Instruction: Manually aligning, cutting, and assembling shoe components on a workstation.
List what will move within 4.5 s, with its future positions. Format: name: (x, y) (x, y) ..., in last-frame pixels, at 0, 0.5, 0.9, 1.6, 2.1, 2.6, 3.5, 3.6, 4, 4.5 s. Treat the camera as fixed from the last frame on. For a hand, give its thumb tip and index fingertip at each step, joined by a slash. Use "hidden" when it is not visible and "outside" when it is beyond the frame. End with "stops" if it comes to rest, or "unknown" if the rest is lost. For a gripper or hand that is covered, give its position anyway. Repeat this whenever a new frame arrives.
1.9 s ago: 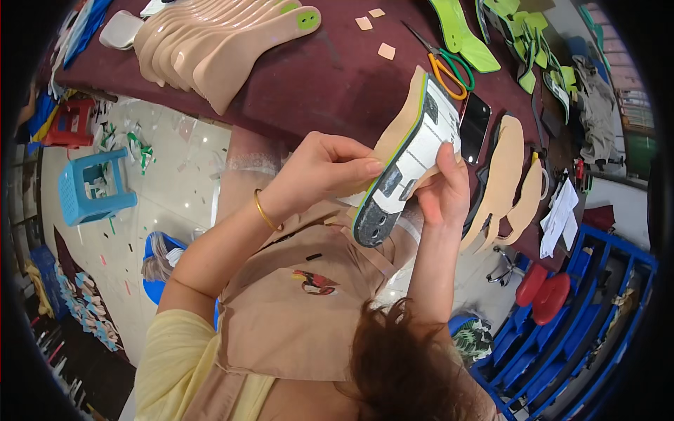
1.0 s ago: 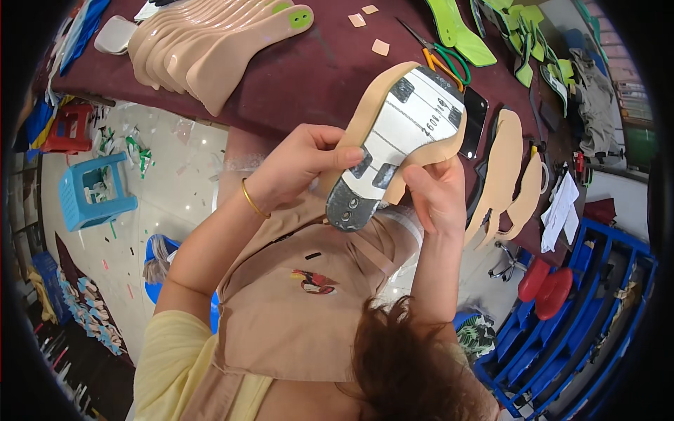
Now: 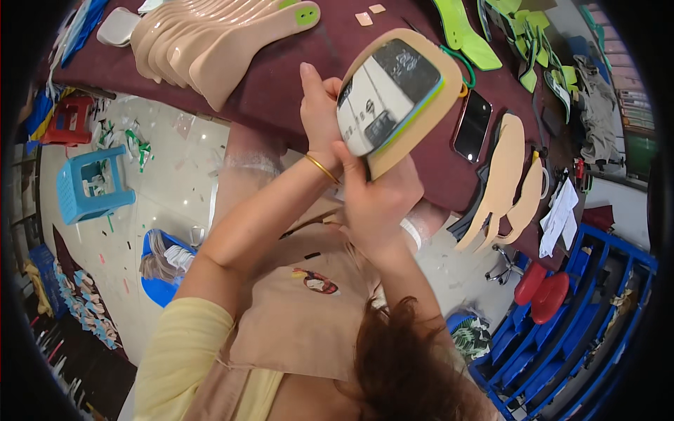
green insole with glossy beige cover: (388, 107) (354, 84) (342, 87) (373, 117) (338, 93) (343, 82) (394, 134) (385, 135) (347, 164) (331, 181)
left hand: (300, 63)/(353, 99) (385, 105)/(395, 92) (358, 84)/(376, 91) (387, 134)/(404, 133) (360, 93)/(373, 104) (394, 121)/(408, 109) (389, 153)/(375, 125) (385, 158)/(366, 134) (379, 138)/(370, 135) (373, 137)/(370, 141)
right hand: (350, 146)/(364, 134) (382, 125)/(387, 100) (353, 177)/(363, 135) (434, 125)/(412, 139) (376, 147)/(395, 117) (414, 145)/(421, 127) (485, 163)/(482, 160) (471, 170)/(470, 169) (401, 155)/(396, 155) (380, 145)/(378, 144)

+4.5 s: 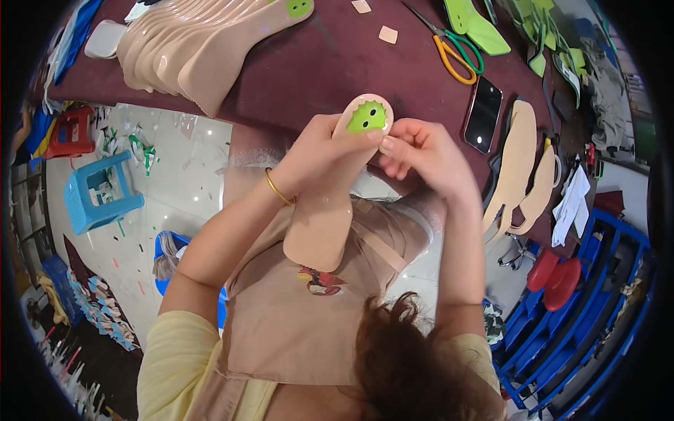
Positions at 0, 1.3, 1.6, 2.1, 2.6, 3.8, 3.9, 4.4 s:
green insole with glossy beige cover: (337, 181) (343, 172) (353, 176) (358, 188) (356, 189) (351, 180) (349, 182) (337, 207)
left hand: (378, 133)/(375, 136) (337, 65)/(374, 71) (361, 81)/(386, 89) (386, 100)/(401, 118) (378, 107)/(391, 123) (380, 141)/(387, 127) (384, 148)/(389, 127) (372, 163)/(390, 161)
right hand: (387, 141)/(384, 139) (403, 105)/(401, 82) (370, 148)/(385, 142) (423, 120)/(392, 119) (403, 126)/(395, 134) (419, 111)/(395, 135) (414, 113)/(391, 133) (396, 116)/(393, 99)

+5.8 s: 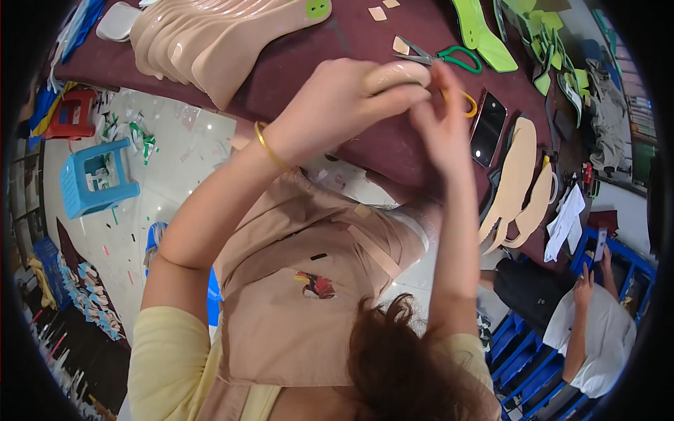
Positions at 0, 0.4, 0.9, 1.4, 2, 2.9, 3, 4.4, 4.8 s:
green insole with glossy beige cover: (390, 80) (316, 121) (313, 120) (312, 115) (320, 110) (278, 53) (274, 60) (270, 52) (270, 52)
green and orange scissors: (440, 63) (450, 55) (452, 76) (360, 65) (440, 57) (443, 63) stops
beige insole cover with serrated strip: (518, 171) (518, 171) (518, 171) (518, 171) (518, 171) (518, 171) (518, 171) (533, 165) (556, 299)
left hand: (414, 105)/(394, 97) (401, 129)/(385, 76) (400, 120)/(379, 69) (274, 116)/(250, 84) (277, 116)/(251, 84) (296, 45)/(294, 14) (310, 36)/(308, 9) (507, 173)/(507, 167) (505, 176)/(505, 164)
right hand: (411, 105)/(441, 68) (447, 67)/(453, 69) (476, 84)/(446, 89) (386, 65)/(354, 82) (451, 57)/(425, 67) (366, 119)/(369, 111) (363, 117)/(365, 109) (516, 174)/(515, 172) (547, 327)/(550, 323)

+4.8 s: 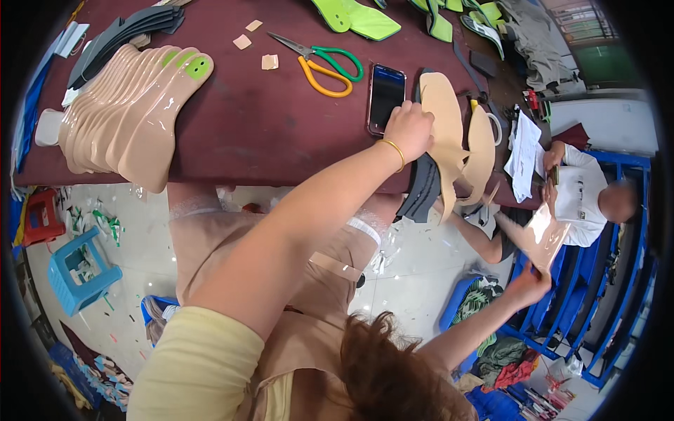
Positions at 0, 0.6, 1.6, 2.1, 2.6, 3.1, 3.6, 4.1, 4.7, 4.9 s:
beige insole cover with serrated strip: (539, 237) (551, 293) (226, 117) stops
green insole with black and white underside: hidden hidden (347, 41) (245, 141) (246, 181) (251, 182) (245, 196) (223, 164) (259, 208) (234, 204)
left hand: (430, 138)/(426, 127) (445, 206)/(453, 172) (232, 65)/(269, 48) (174, 133)/(267, 95) (209, 169)/(271, 136) (222, 166)/(266, 135) (230, 191)/(262, 149) (154, 148)/(226, 117) (195, 174)/(276, 166) (195, 191)/(246, 163)
right hand: (543, 268)/(545, 262) (573, 307)/(574, 291) (404, 72)/(392, 65) (279, 154)/(287, 132) (257, 137)/(259, 131) (276, 135)/(277, 127) (287, 156)/(284, 152) (364, 278)/(363, 278) (317, 232)/(316, 219) (308, 246)/(317, 229)

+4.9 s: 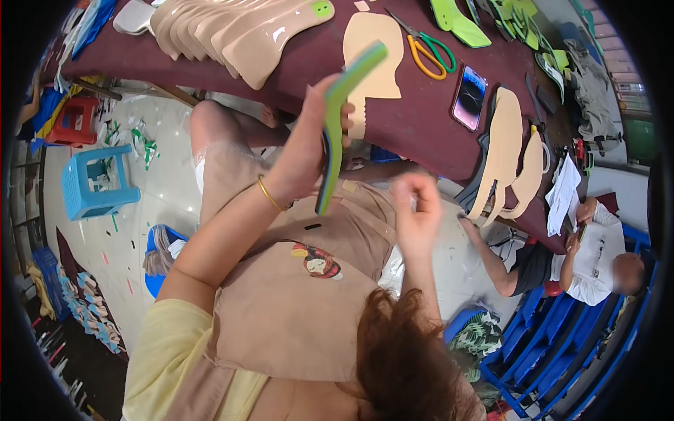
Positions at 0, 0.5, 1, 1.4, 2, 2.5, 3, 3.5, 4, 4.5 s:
beige insole cover with serrated strip: (374, 68) (374, 59) (360, 104) (345, 124) (340, 120) (323, 126) (339, 126) (381, 111) (365, 90) (382, 111)
green insole with black and white underside: (335, 121) (465, 166) (413, 140) (391, 130) (385, 127) (363, 142) (372, 139) (395, 134) (396, 114) (406, 133)
left hand: (312, 88)/(354, 95) (370, 33)/(344, 21) (351, 85)/(382, 87) (340, 78)/(388, 88) (348, 82)/(385, 87) (358, 79)/(380, 89) (357, 87)/(373, 99) (369, 131)/(375, 129) (383, 117)/(387, 105) (343, 102)/(357, 136)
right hand: (386, 188)/(398, 175) (473, 186)/(464, 161) (415, 174)/(413, 144) (390, 162)/(395, 139) (381, 153)/(390, 133) (384, 160)/(372, 147) (398, 124)/(390, 107) (434, 121)/(411, 99) (408, 126)/(409, 95) (430, 129)/(418, 102)

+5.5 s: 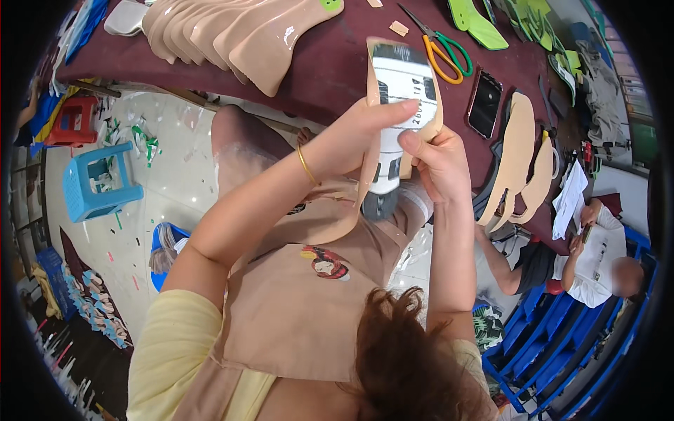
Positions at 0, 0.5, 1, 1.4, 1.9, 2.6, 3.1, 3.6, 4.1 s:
beige insole cover with serrated strip: (377, 111) (370, 96) (357, 103) (354, 101) (377, 112) (381, 63) (375, 66) (389, 121) (356, 167)
green insole with black and white underside: (398, 126) (385, 85) (382, 102) (381, 102) (400, 120) (434, 128) (439, 135) (413, 140) (388, 100)
left hand: (408, 97)/(424, 102) (408, 93)/(416, 86) (393, 120)/(401, 125) (398, 116)/(413, 119) (415, 112)/(424, 124) (429, 113)/(446, 112) (432, 135)/(426, 113) (416, 149)/(396, 131) (405, 112)/(403, 111)
right hand: (403, 134)/(399, 117) (415, 122)/(417, 96) (420, 101)/(413, 127) (431, 106)/(411, 125) (416, 124)/(415, 113) (467, 142)/(470, 143) (456, 145)/(461, 155) (458, 166)/(460, 165) (406, 123)/(407, 125)

